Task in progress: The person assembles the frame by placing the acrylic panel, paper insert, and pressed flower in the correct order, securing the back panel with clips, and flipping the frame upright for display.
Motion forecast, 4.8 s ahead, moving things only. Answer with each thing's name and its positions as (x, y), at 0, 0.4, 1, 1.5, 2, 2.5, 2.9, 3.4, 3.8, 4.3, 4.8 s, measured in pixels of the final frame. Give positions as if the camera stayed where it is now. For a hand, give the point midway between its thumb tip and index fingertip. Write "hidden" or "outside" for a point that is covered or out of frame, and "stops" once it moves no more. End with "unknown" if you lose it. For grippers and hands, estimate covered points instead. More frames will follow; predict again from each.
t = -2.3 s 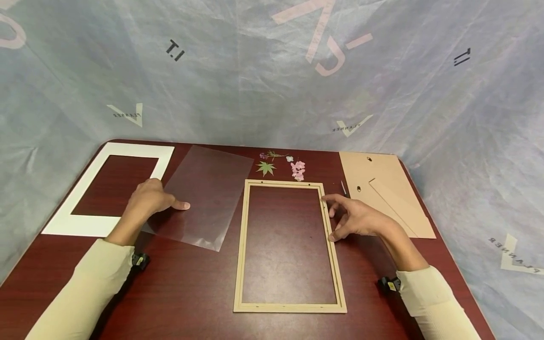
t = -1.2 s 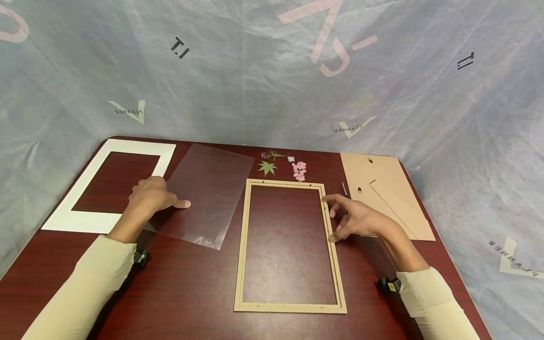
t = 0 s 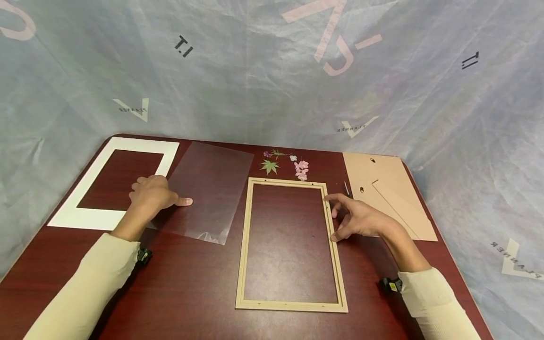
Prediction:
clear acrylic sheet: (205, 189) (204, 189) (203, 189) (203, 189) (202, 188) (203, 188) (203, 188) (203, 193) (198, 190) (201, 191) (216, 194)
left hand: (174, 196) (174, 196) (173, 194) (169, 194) (165, 190) (161, 193) (162, 192) (164, 192) (157, 197) (158, 201) (177, 202)

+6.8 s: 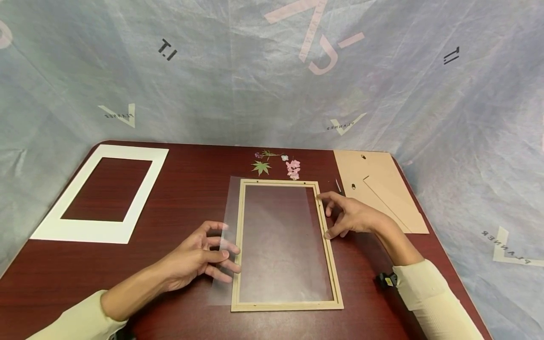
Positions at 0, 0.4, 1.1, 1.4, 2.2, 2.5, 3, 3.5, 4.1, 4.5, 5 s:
clear acrylic sheet: (267, 238) (279, 241) (287, 239) (289, 235) (284, 238) stops
left hand: (228, 241) (237, 243) (245, 239) (245, 238) (242, 240) (243, 241) (244, 240) (241, 241) (246, 240) stops

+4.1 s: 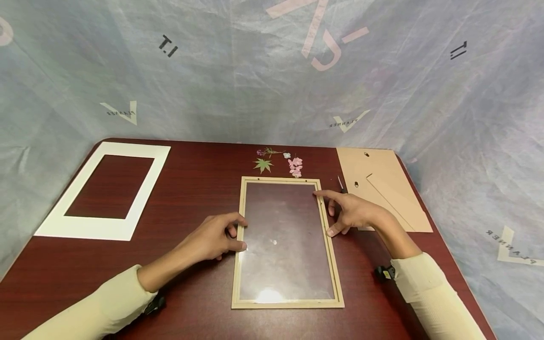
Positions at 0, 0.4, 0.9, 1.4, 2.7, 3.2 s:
clear acrylic sheet: (285, 238) (285, 238) (285, 238) (280, 239) (261, 243) (261, 243)
light wooden picture frame: (285, 238) (285, 238) (284, 238) (280, 239) (261, 243) (261, 243)
left hand: (247, 238) (248, 239) (249, 239) (244, 239) (178, 203) (106, 188)
right hand: (322, 215) (321, 216) (320, 216) (320, 212) (303, 222) (304, 220)

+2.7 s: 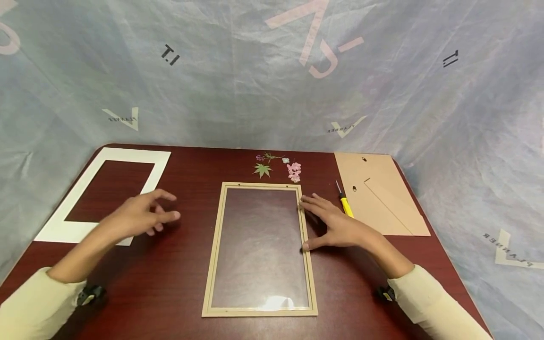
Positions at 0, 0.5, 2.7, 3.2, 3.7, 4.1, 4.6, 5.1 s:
white paper mat insert: (110, 191) (110, 191) hidden hidden hidden (176, 189) (200, 190) (231, 214)
left hand: (178, 207) (107, 193) unknown

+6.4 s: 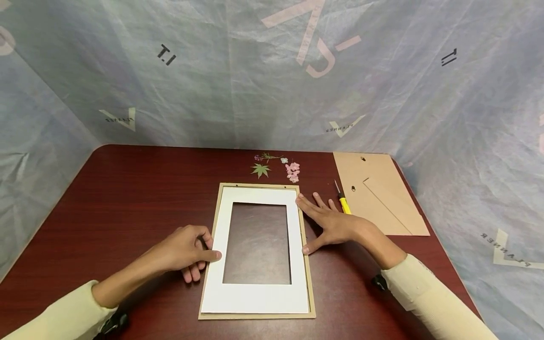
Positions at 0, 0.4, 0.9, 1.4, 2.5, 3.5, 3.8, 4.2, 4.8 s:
left hand: (217, 255) (216, 256) (220, 251) (225, 250) (231, 260) (271, 312) stops

